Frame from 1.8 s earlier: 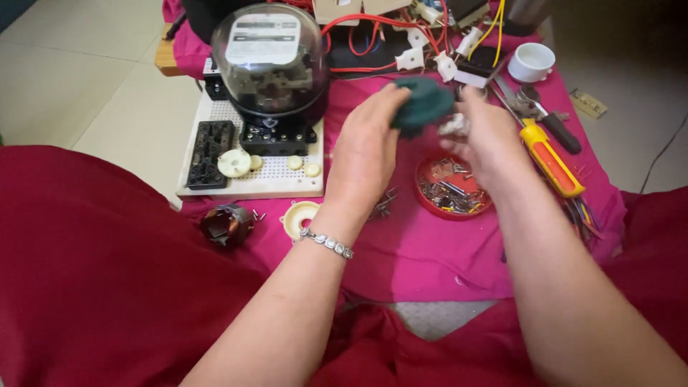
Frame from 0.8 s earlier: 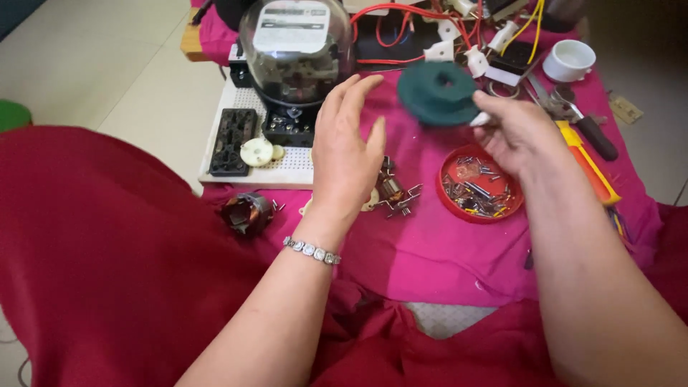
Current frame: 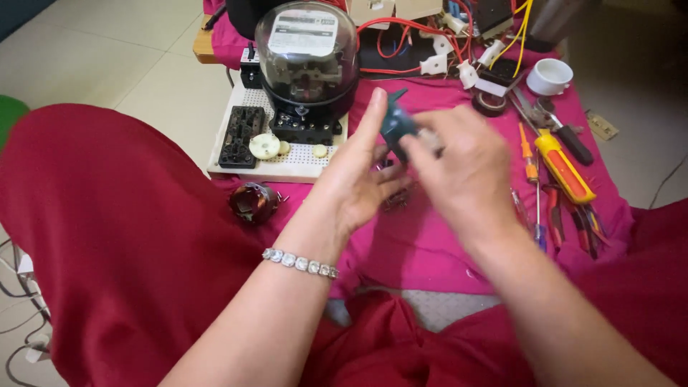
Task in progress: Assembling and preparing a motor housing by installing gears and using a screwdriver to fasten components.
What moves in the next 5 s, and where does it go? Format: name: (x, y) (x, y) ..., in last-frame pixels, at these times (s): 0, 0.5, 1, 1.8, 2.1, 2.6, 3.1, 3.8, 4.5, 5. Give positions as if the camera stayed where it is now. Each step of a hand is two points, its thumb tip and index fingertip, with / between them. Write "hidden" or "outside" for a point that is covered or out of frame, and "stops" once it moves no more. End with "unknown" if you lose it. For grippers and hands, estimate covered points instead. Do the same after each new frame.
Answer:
dark green round plastic motor housing cover: (396, 127) (405, 151) (427, 172) (422, 148) (421, 144) (432, 167) (419, 160) (418, 149) (422, 158) (417, 157)
small white cotton wad: (429, 140) (465, 137) (437, 162) (422, 153) (424, 151) (428, 149) (411, 164) (408, 166) (414, 154) (418, 145)
left hand: (385, 77)/(376, 118) (381, 141)/(385, 148) (403, 137)/(408, 144) (419, 141)/(416, 130) (408, 138)/(408, 128) (415, 141)/(416, 141) (407, 137)/(411, 144) (406, 134)/(405, 134) (409, 142)/(411, 138) (402, 136)/(402, 131)
right hand: (405, 145)/(415, 123) (469, 135)/(483, 112) (447, 168)/(447, 153) (426, 161)/(427, 160) (424, 167)/(415, 173) (435, 155)/(438, 154) (417, 165)/(411, 163) (419, 174)/(419, 174) (422, 158)/(419, 154) (428, 152)/(432, 148)

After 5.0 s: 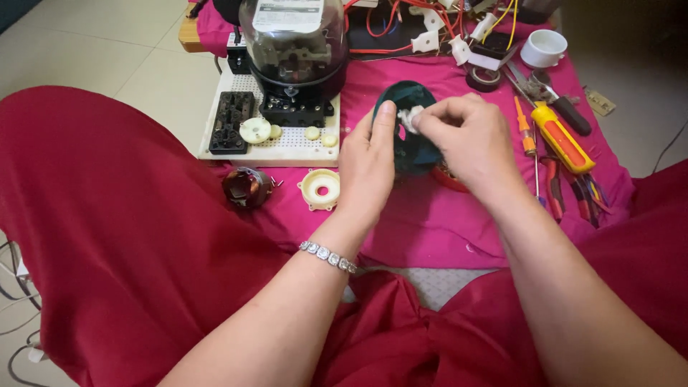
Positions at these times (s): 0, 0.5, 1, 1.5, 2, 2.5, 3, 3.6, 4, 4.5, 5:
dark green round plastic motor housing cover: (409, 129) (429, 109) (396, 137) (420, 119) (421, 127) (411, 134) (415, 128) (432, 119) (405, 101) (430, 114) (434, 121)
small white cotton wad: (410, 118) (405, 121) (400, 125) hidden hidden hidden hidden hidden (467, 76) (469, 72) (466, 79)
left hand: (391, 106)/(392, 104) (433, 118)/(425, 83) (383, 74)/(406, 129) (410, 94)/(421, 61) (438, 135)/(424, 86) (423, 97)/(412, 93) (418, 94)/(413, 84) (447, 153)/(419, 81) (411, 107)/(394, 78) (447, 157)/(422, 82) (442, 161)/(431, 88)
right hand: (420, 124)/(424, 121) (429, 117)/(434, 122) (406, 138)/(407, 121) (426, 114)/(426, 111) (412, 134)/(412, 148) (432, 146)/(420, 135) (421, 131)/(423, 126) (439, 141)/(427, 140) (472, 88)/(488, 50) (481, 77)/(475, 65) (479, 81)/(467, 79)

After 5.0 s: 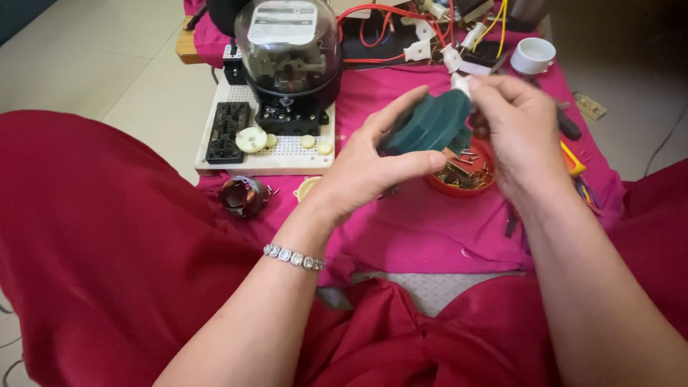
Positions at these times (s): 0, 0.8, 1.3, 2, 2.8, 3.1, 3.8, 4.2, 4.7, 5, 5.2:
dark green round plastic motor housing cover: (430, 126) (426, 132) (425, 140) (427, 123) (425, 125) (419, 119) (411, 115) (426, 123) (430, 125) (438, 126) (437, 128)
small white cotton wad: (461, 84) (448, 95) (451, 97) (462, 94) (445, 112) (447, 113) (446, 103) (448, 101) (451, 106) (448, 106) (446, 106)
left hand: (438, 165)/(426, 93) (392, 94)/(438, 106) (395, 97)/(436, 115) (414, 100)/(414, 89) (402, 108)/(429, 103) (388, 103)/(426, 103) (365, 92)/(424, 90) (399, 107)/(430, 101) (407, 109)/(428, 104) (441, 146)/(426, 99) (435, 145)/(428, 102)
right hand: (475, 85)/(463, 84) (458, 96)/(457, 72) (461, 96)/(453, 84) (466, 91)/(461, 88) (456, 113)/(454, 105) (455, 111)/(447, 112) (458, 97)/(448, 95) (453, 110)/(451, 104) (458, 114)/(458, 112) (455, 120)/(445, 126) (462, 126)/(456, 123)

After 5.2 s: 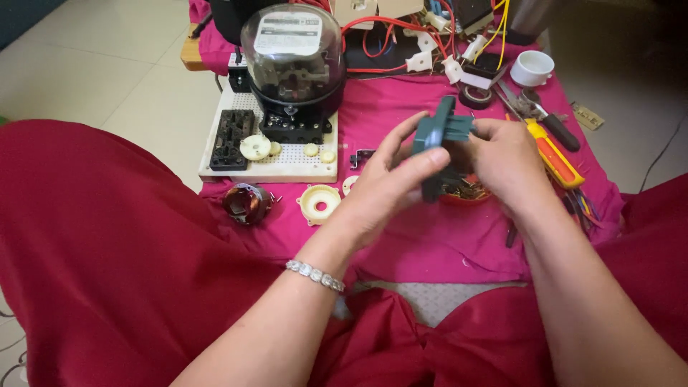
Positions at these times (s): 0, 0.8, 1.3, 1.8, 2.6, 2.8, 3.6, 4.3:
dark green round plastic motor housing cover: (436, 142) (424, 158) (419, 162) (402, 146) (420, 153) (419, 145) (404, 138) (425, 158)
small white cotton wad: (445, 119) (435, 118) (416, 127) (418, 127) (421, 127) (422, 127) (426, 125) (453, 132)
left hand: (435, 159)/(428, 115) (399, 120)/(437, 122) (392, 121)/(434, 133) (366, 112)/(417, 123) (394, 121)/(428, 118) (398, 123)/(425, 118) (361, 110)/(403, 108) (400, 122)/(430, 130)
right hand: (461, 138)/(455, 135) (440, 120)/(446, 114) (423, 136)/(423, 125) (414, 156)/(399, 140) (428, 126)/(426, 115) (435, 143)/(424, 129) (436, 130)/(428, 125) (466, 136)/(465, 140)

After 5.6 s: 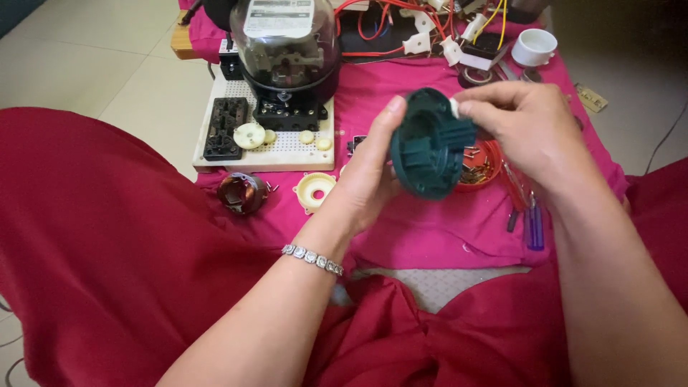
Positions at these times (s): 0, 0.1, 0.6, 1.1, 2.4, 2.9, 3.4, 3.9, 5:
dark green round plastic motor housing cover: (428, 144) (430, 153) (413, 128) (406, 120) (435, 128) (412, 111) (408, 112) (407, 112) (432, 130)
small white cotton wad: (455, 108) (453, 109) (443, 116) (435, 122) hidden (467, 100) (455, 98) (437, 116) (455, 97)
left hand: (392, 104)/(432, 110) (409, 115)/(433, 124) (378, 98)/(411, 102) (373, 84)/(386, 89) (424, 106)/(413, 92) (400, 100)/(395, 85) (388, 115)/(394, 88) (396, 115)/(393, 76) (392, 107)/(430, 112)
right hand: (465, 111)/(459, 98) (460, 122)/(454, 106) (448, 112)/(436, 116) (437, 121)/(442, 111) (459, 115)/(453, 109) (470, 100)/(466, 99) (458, 98)/(463, 91) (451, 128)/(443, 107) (466, 96)/(466, 84)

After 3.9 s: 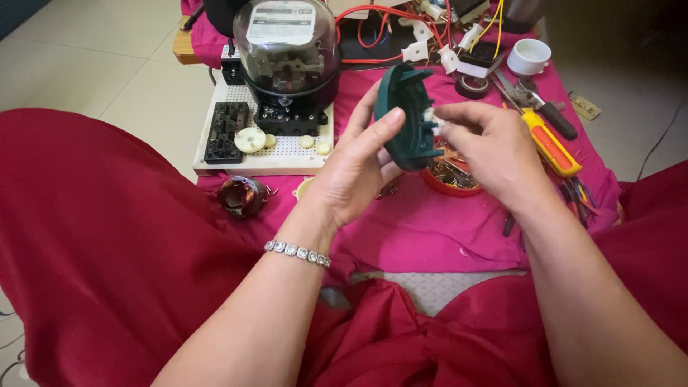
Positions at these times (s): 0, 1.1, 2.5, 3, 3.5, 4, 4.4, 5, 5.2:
dark green round plastic motor housing cover: (405, 116) (430, 134) (442, 137) (432, 131) (403, 114) (416, 119) (414, 119) (423, 124) (404, 108)
small white cotton wad: (434, 120) (451, 102) hidden (467, 114) (441, 112) (440, 126) (440, 118) (446, 109) (447, 106)
left hand: (394, 119)/(392, 82) (390, 111)/(427, 116) (457, 178)/(442, 100) (450, 155)/(428, 97) (356, 97)/(406, 99) (425, 132)/(408, 82) (405, 119)/(399, 84) (439, 148)/(419, 84) (375, 104)/(397, 82)
right hand: (447, 133)/(440, 112) (462, 102)/(462, 90) (467, 120)/(454, 123) (477, 114)/(471, 110) (452, 111)/(457, 104) (449, 123)/(457, 105) (451, 119)/(449, 115) (456, 122)/(444, 121) (465, 108)/(448, 108)

